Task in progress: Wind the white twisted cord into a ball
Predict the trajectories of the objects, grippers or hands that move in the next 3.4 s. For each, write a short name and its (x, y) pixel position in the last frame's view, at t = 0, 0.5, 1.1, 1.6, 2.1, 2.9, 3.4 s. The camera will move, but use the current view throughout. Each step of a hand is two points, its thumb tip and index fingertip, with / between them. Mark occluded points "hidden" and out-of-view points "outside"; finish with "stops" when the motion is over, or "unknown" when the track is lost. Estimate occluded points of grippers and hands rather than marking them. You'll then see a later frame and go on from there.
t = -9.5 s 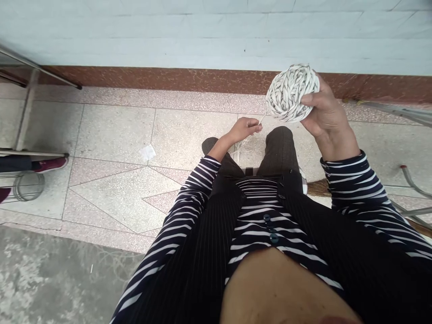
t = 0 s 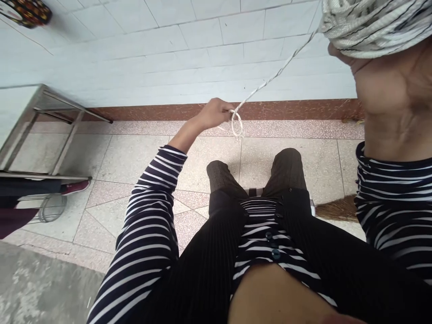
ball of white twisted cord: hidden hidden (288, 52) (271, 60) (310, 96) (309, 128) (281, 136)
left hand: (233, 108)/(237, 112) (258, 98)/(259, 101) (256, 137)/(261, 132) (273, 134)/(272, 130) (246, 141)/(244, 141) (257, 132)/(253, 137) (275, 145)/(274, 149)

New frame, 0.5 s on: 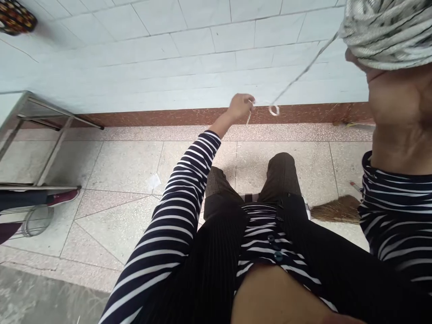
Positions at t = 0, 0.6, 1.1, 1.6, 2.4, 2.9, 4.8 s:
ball of white twisted cord: hidden (273, 69) (257, 77) (299, 106) (300, 137) (274, 143) (253, 153)
left hand: (250, 104)/(251, 107) (250, 143)/(255, 138) (266, 140)/(266, 135) (239, 148)/(238, 147) (251, 138)/(247, 142) (269, 151)/(268, 155) (236, 155)/(244, 161)

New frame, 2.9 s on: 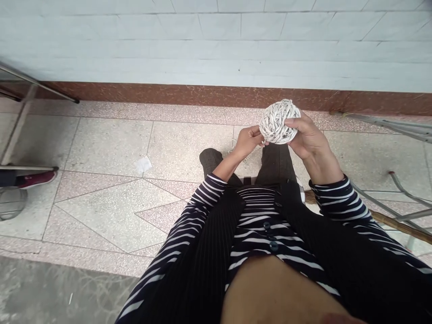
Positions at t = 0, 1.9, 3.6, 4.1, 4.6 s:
ball of white twisted cord: (279, 122) (256, 133) hidden (401, 76) (395, 85)
left hand: (271, 133)/(269, 137) (239, 134)/(246, 141) (226, 34)/(236, 39) (191, 18)/(207, 18) (253, 52)/(266, 54)
right hand: (281, 123)/(283, 109) (248, 135)/(247, 123) unknown

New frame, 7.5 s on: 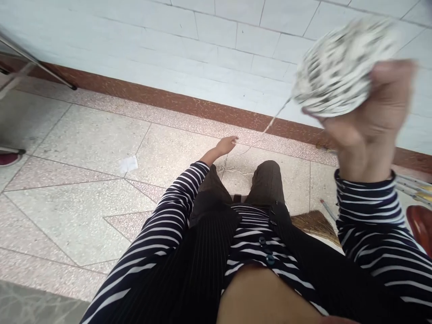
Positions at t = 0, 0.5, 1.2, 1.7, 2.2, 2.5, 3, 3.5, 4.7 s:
ball of white twisted cord: (346, 68) (272, 122) (278, 144) (275, 152) (300, 138) (298, 134) (309, 127) (335, 124) (298, 115)
left hand: (234, 144)/(238, 140) (252, 131)/(254, 139) (262, 148)/(263, 155) (248, 156)/(250, 162) (254, 166)/(257, 171) (257, 170)/(252, 179) (245, 163)/(249, 168) (239, 162)/(243, 160) (258, 165)/(254, 175)
right hand: (349, 72)/(335, 52) (281, 117)/(278, 100) (289, 143)/(283, 128) (287, 151)/(282, 135) (301, 147)/(307, 125) (296, 142)/(309, 116) (318, 133)/(318, 111) (345, 136)/(331, 98) (291, 124)/(308, 92)

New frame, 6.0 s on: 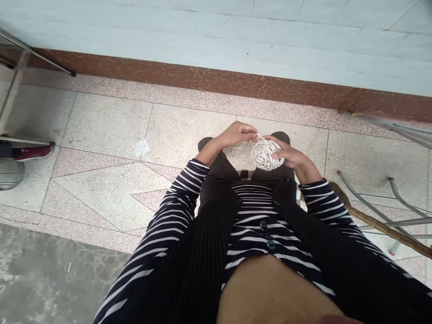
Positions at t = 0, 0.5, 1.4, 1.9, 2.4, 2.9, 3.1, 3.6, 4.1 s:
ball of white twisted cord: (267, 154) (267, 154) (271, 150) (270, 153) (332, 134) (277, 146) (274, 147) (272, 147) (271, 152)
left hand: (257, 138)/(257, 142) (250, 135)/(250, 141) (256, 141)/(256, 143) (251, 133)/(247, 143) (236, 129)/(236, 131) (269, 126)/(269, 130) (266, 130)/(262, 134) (261, 127)/(255, 138) (259, 134)/(263, 134)
right hand: (269, 158)/(258, 141) (271, 157)/(261, 141) (277, 151)/(263, 135) (275, 158)/(263, 137) (336, 149)/(302, 113) (282, 149)/(269, 131) (280, 151)/(269, 133) (276, 154)/(266, 135) (274, 157)/(263, 137)

